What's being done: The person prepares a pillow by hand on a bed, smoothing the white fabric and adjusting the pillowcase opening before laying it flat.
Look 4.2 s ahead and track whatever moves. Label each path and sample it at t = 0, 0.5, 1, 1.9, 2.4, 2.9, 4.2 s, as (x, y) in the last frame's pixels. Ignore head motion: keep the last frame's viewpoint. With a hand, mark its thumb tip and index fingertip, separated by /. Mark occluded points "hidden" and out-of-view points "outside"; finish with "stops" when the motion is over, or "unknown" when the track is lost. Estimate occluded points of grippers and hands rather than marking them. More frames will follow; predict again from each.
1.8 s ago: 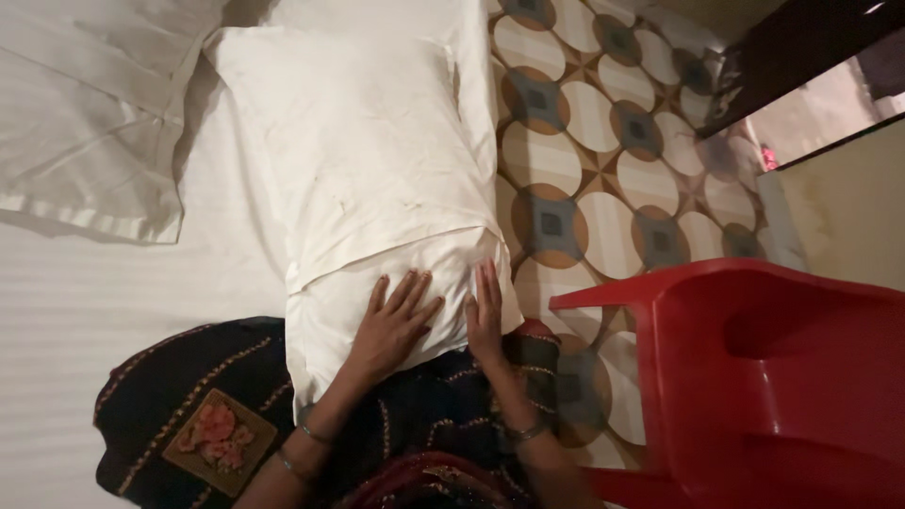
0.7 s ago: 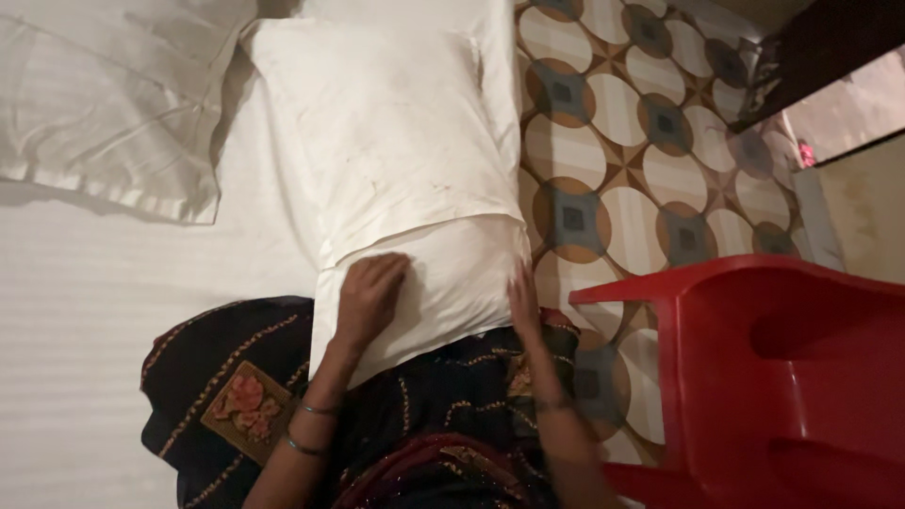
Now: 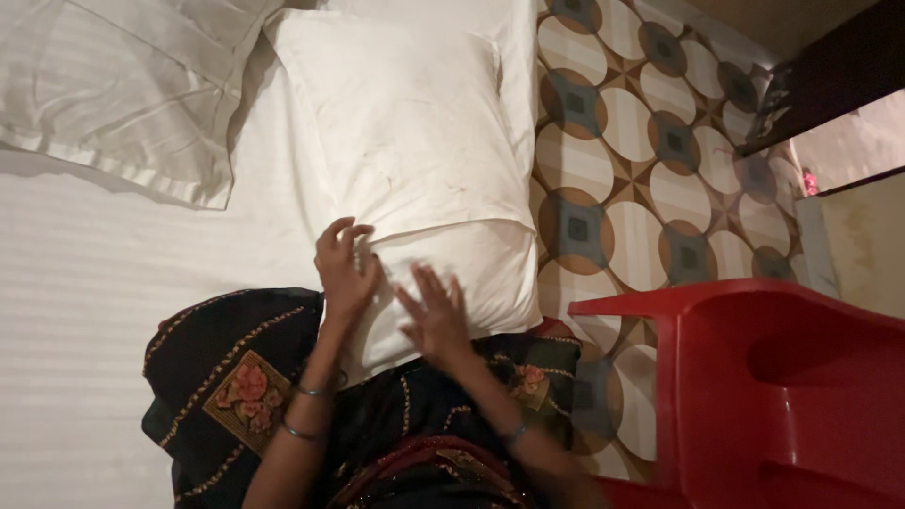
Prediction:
white pillow in plain pillowcase: (417, 173) (416, 177) (420, 178) (461, 200) (437, 196) (423, 185) (439, 195)
left hand: (367, 253)/(369, 237) (375, 236)/(373, 233) (439, 307)/(449, 296) (434, 242)/(409, 202) (343, 224)/(328, 231) (288, 196)/(281, 198) (483, 261)/(481, 226)
right hand: (396, 321)/(396, 282) (516, 280)/(530, 261) (524, 295)/(520, 287) (526, 302)/(509, 291) (531, 299)/(507, 290) (523, 299)/(507, 290) (505, 296)/(498, 293)

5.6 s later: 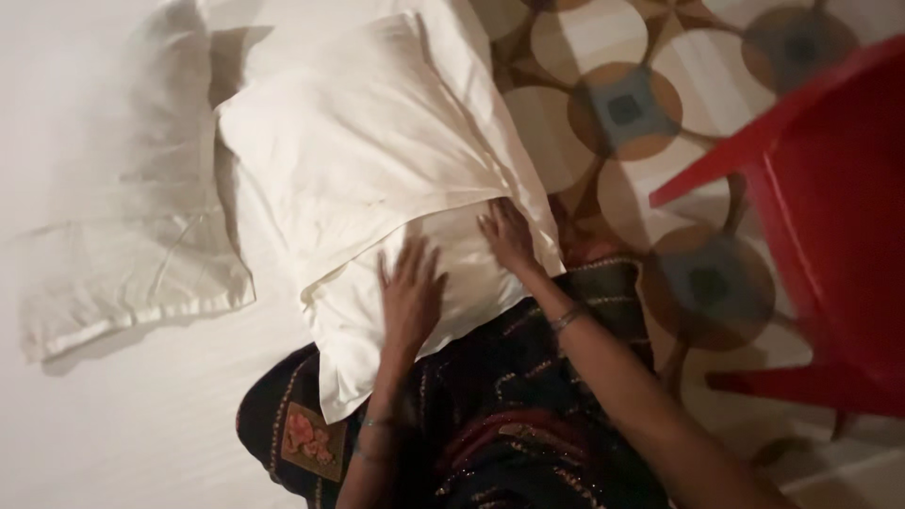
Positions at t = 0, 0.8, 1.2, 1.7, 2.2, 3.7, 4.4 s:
white pillow in plain pillowcase: (385, 191) (336, 219) (317, 218) (347, 202) (299, 232) (300, 218) (341, 195)
left hand: (446, 277)/(436, 246) (301, 262)/(296, 255) (322, 259)/(322, 259) (309, 260)/(310, 250) (291, 282)/(290, 279) (298, 272)/(298, 275) (351, 256)/(327, 246)
right hand: (479, 220)/(491, 197) (488, 260)/(495, 234) (399, 251)/(385, 222) (481, 194)/(488, 186) (368, 357)/(342, 327) (454, 298)/(447, 269) (452, 208)/(460, 192)

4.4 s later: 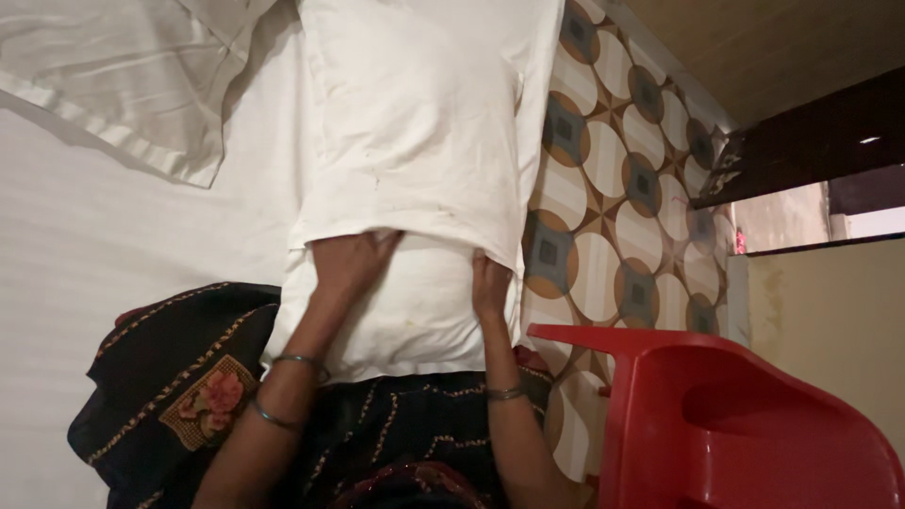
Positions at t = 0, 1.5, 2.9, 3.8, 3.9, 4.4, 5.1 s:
white pillow in plain pillowcase: (410, 170) (409, 186) (416, 188) (415, 184) (414, 181) (407, 191) (409, 179)
left hand: (404, 237)/(377, 206) (395, 237)/(404, 225) (411, 258)/(406, 255) (412, 268)/(409, 264) (430, 287)/(429, 281) (457, 324)/(465, 293) (416, 255)/(391, 220)
right hand: (477, 253)/(483, 244) (487, 266)/(498, 239) (477, 331)/(491, 306) (500, 258)/(496, 258) (499, 259)/(500, 257) (486, 294)/(495, 271) (449, 256)/(464, 231)

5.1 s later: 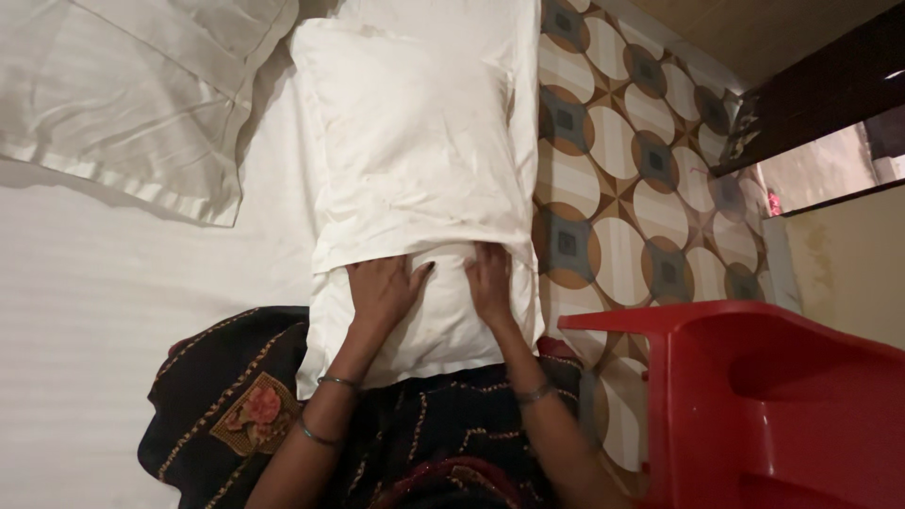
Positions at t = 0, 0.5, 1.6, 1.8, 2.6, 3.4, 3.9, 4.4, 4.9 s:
white pillow in plain pillowcase: (416, 195) (420, 200) (436, 209) (435, 207) (429, 215) (425, 205) (427, 260) (465, 346) (429, 317)
left hand: (432, 266)/(404, 237) (486, 340)/(509, 303) (416, 286)/(414, 285) (425, 292)/(415, 289) (427, 298)/(417, 293) (333, 251)/(311, 233) (336, 305)/(324, 293) (296, 250)/(313, 261) (252, 192)/(227, 184)
right hand: (467, 262)/(478, 235) (487, 245)/(487, 251) (516, 290)/(509, 290) (496, 296)/(495, 294) (442, 219)/(453, 188) (509, 284)/(520, 266) (519, 285)/(525, 271) (575, 323)/(573, 296) (362, 229)/(356, 190)

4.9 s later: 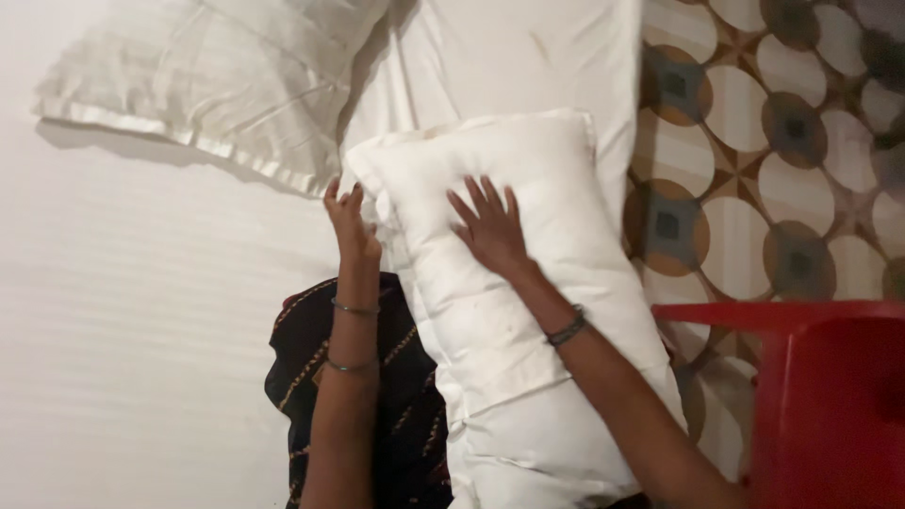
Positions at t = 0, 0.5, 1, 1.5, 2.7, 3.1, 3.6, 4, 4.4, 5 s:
white pillow in plain pillowcase: (516, 311) (519, 321) (520, 327) (537, 335) (505, 333) (506, 330) (531, 337) (534, 335) (549, 344) (540, 338)
left hand: (357, 190)/(338, 184) (366, 192)/(334, 184) (370, 216)/(370, 213) (474, 280)/(451, 239) (405, 253)/(378, 235) (412, 254)/(385, 232) (565, 379)/(584, 339) (565, 380)/(585, 343) (560, 381)/(575, 349) (563, 378)/(575, 347)
right hand: (451, 224)/(446, 187) (454, 238)/(449, 204) (463, 235)/(460, 207) (463, 236)/(460, 213) (520, 263)/(529, 228) (593, 276)/(600, 258) (595, 278)/(601, 259) (595, 274)/(601, 256) (493, 247)/(499, 210) (552, 223)/(571, 199)

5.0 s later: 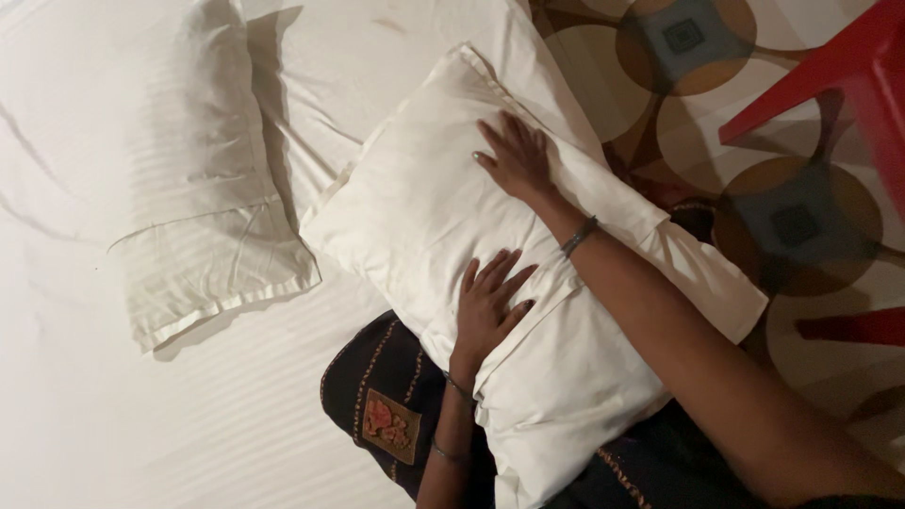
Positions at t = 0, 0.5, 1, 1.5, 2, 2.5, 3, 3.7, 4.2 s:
white pillow in plain pillowcase: (516, 271) (513, 275) (508, 268) (505, 271) (500, 276) (477, 261) (457, 245) (479, 254) (488, 255)
left hand: (533, 302)/(533, 266) (518, 297)/(522, 263) (463, 247)/(447, 215) (464, 247)/(450, 216) (463, 250)/(457, 221) (456, 243)/(457, 237) (445, 238)/(446, 231) (449, 242)/(450, 235) (458, 255)/(462, 234)
right hand: (475, 159)/(479, 125) (501, 148)/(515, 123) (506, 149)/(517, 120) (513, 149)/(524, 122) (452, 183)/(437, 150) (412, 171)/(396, 143) (429, 103)/(433, 74) (514, 143)/(523, 115) (542, 165)/(546, 134)

